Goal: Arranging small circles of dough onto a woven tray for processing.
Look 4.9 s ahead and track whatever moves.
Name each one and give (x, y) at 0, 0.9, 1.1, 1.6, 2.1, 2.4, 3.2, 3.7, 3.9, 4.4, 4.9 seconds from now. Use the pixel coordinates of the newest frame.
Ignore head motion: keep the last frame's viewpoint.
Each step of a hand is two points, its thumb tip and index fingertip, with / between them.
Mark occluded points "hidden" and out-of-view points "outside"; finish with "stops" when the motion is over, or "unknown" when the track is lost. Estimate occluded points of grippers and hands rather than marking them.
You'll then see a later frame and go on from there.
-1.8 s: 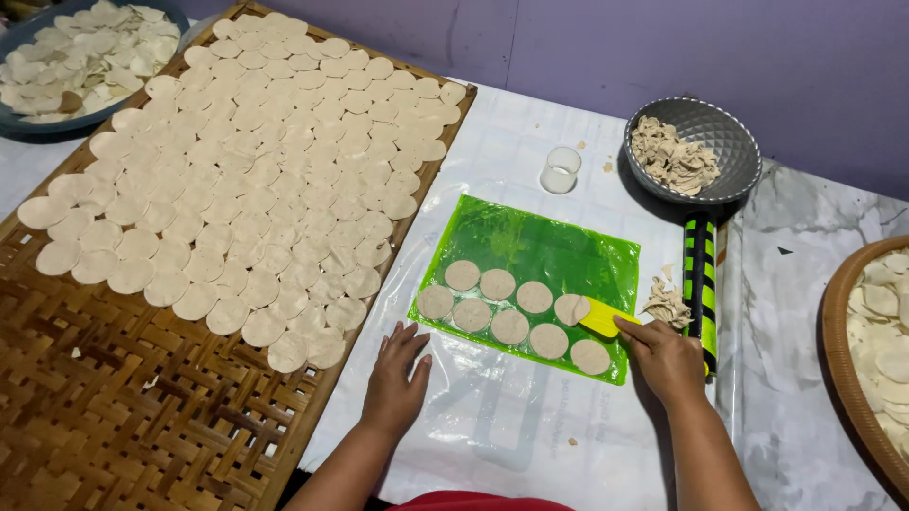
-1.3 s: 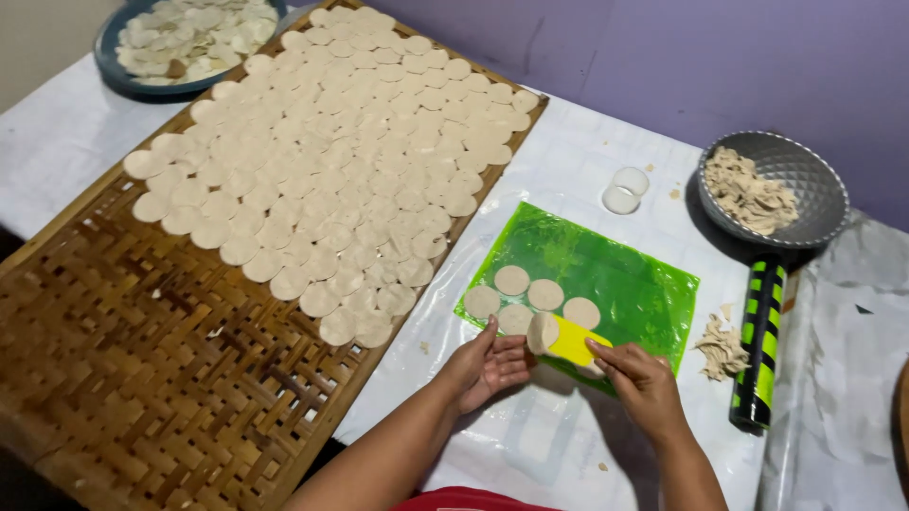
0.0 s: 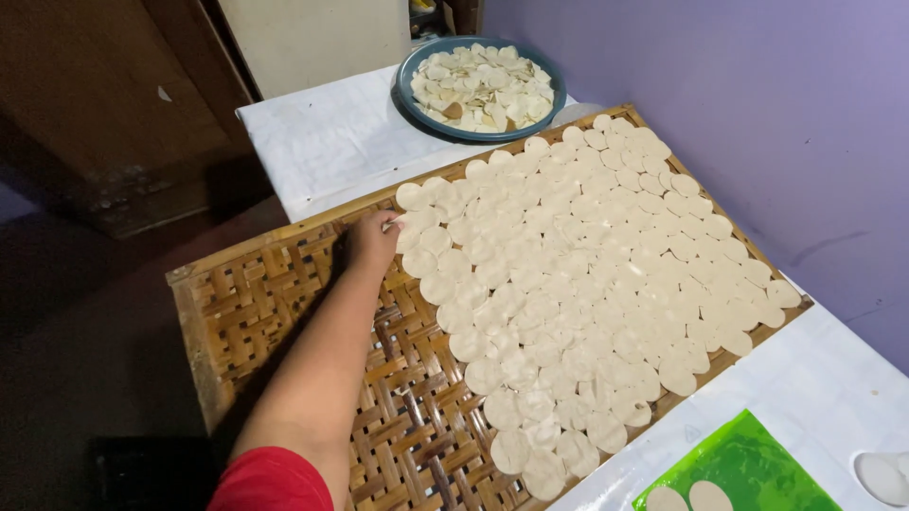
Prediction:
dough circle: (405, 223) (380, 220) stops
left hand: (400, 223)/(395, 216) (471, 300)/(467, 278) (593, 479)/(607, 449) outside outside outside outside outside outside/(516, 509) outside/(514, 499) outside

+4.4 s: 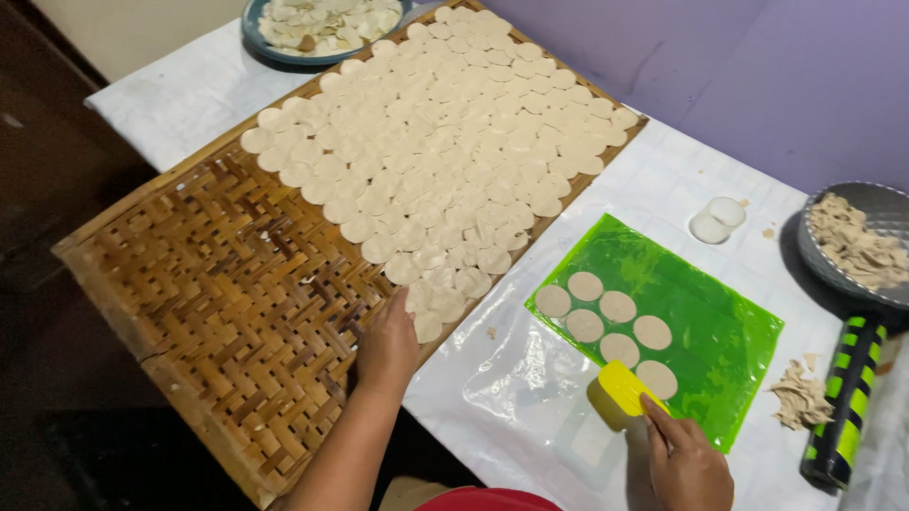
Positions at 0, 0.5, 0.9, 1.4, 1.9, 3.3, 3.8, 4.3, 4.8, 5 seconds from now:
yellow spatula: (622, 386) (674, 373) (672, 361) (659, 338) (540, 367) (674, 403) (673, 412) (672, 390) (526, 372) (505, 367)
dough circle: (652, 332) (652, 332) (652, 332) (637, 321) (512, 354) (388, 313) stops
dough circle: (656, 379) (656, 379) (656, 379) (656, 379) (656, 379) (656, 379) (656, 379) (655, 371) (503, 358) (472, 350)
left hand: (413, 317)/(406, 290) (526, 376)/(537, 357) (528, 385)/(540, 371) (522, 360)/(533, 351) (504, 340)/(509, 341) (394, 311)/(389, 289) (448, 337)/(452, 315) (462, 339)/(468, 319) (486, 335)/(500, 345) (467, 336)/(468, 333)
right hand: (648, 424)/(645, 398) (696, 399)/(695, 385) (700, 391)/(687, 375) (677, 371)/(677, 350) (568, 401)/(557, 372) (683, 439)/(688, 422) (690, 439)/(694, 433) (679, 423)/(688, 406) (547, 401)/(542, 370) (533, 400)/(525, 374)

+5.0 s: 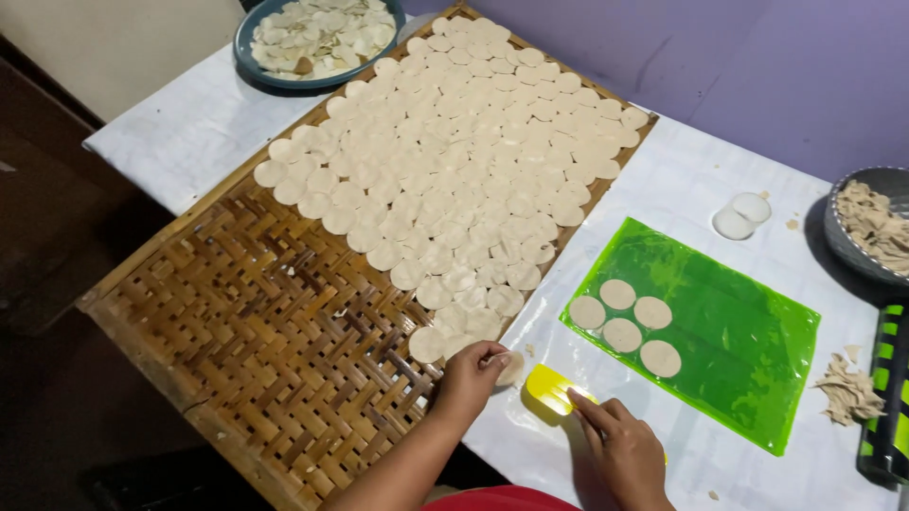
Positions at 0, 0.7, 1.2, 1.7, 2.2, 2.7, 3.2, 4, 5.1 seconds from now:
yellow spatula: (550, 387) (560, 390) (702, 407) (689, 392) (673, 377) (550, 387) (568, 376) (609, 371) (668, 337)
dough circle: (507, 368) (417, 316) stops
dough circle: (660, 358) (660, 358) (660, 358) (660, 358) (658, 352) (520, 367) (396, 305) (400, 298) (400, 298)
left hand: (506, 358)/(506, 354) (407, 307)/(408, 300) (420, 315)/(411, 295) (478, 342)/(476, 320) (504, 350)/(507, 335) (509, 357)/(514, 357) (394, 314)/(396, 309) (385, 287)/(368, 267) (478, 354)/(478, 329)
right hand: (582, 420)/(572, 394) (583, 422)/(580, 398) (718, 437)/(722, 422) (706, 424)/(709, 414) (689, 409)/(690, 389) (582, 418)/(567, 388) (587, 410)/(585, 386) (628, 408)/(628, 384) (682, 361)/(680, 350)

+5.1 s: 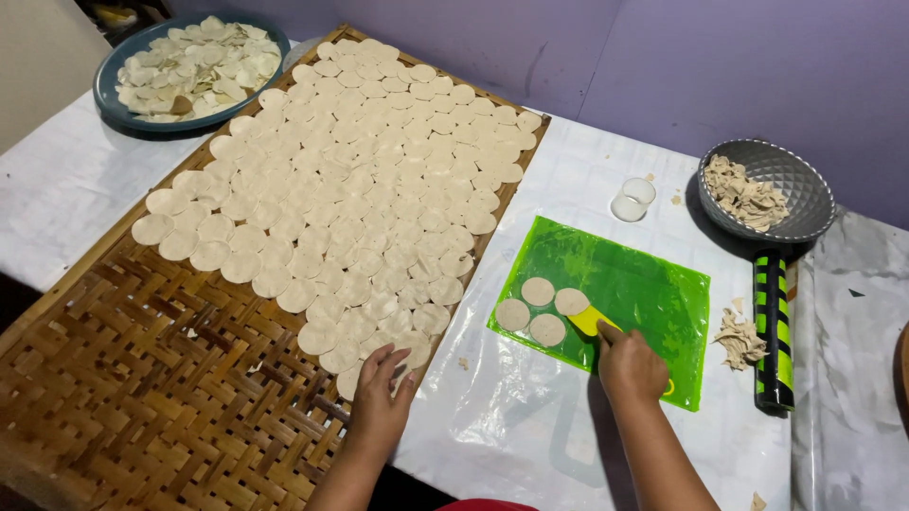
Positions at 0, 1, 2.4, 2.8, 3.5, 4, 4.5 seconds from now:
yellow spatula: (587, 319) (469, 374) (580, 355) (575, 346) (476, 379) (487, 370) (485, 370)
dough circle: (571, 301) (348, 349) (293, 326) stops
dough circle: (547, 329) (547, 329) (547, 329) (555, 329) (450, 374) (303, 332) (264, 311)
left hand: (412, 376)/(408, 351) (359, 343)/(357, 343) (426, 373)/(420, 346) (432, 374)/(428, 351) (441, 365)/(444, 360) (307, 334)/(308, 329) (255, 304)/(254, 302)
right hand: (602, 339)/(599, 329) (502, 398)/(488, 375) (601, 369)/(598, 362) (593, 366)/(591, 356) (505, 400)/(490, 378) (511, 395)/(505, 373) (510, 395)/(504, 372)

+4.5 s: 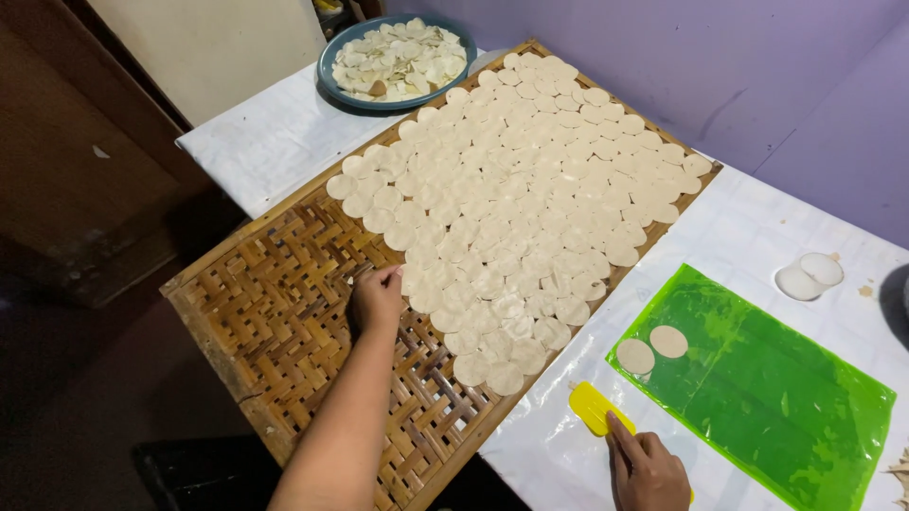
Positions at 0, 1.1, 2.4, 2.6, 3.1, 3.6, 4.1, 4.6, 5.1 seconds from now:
yellow spatula: (591, 406) (690, 379) (552, 390) (588, 395) (596, 412) (598, 415) (670, 411) (664, 391) (585, 390)
dough circle: (669, 341) (669, 341) (513, 376) (429, 317) (398, 264) stops
dough circle: (635, 356) (635, 356) (635, 356) (635, 356) (635, 356) (635, 356) (635, 356) (642, 368) (552, 372)
left hand: (401, 271)/(399, 270) (536, 402)/(541, 382) (509, 361)/(511, 358) (437, 316)/(439, 308) (396, 271)/(396, 242) (388, 263)/(382, 241) (473, 324)/(464, 296) (518, 368)/(517, 338) (527, 344)/(555, 363)
right hand: (611, 441)/(611, 415) (717, 404)/(705, 395) (584, 427)/(573, 399) (607, 432)/(606, 404) (617, 450)/(616, 421) (619, 451)/(619, 422) (697, 438)/(692, 422) (684, 422)/(683, 403) (616, 417)/(608, 390)

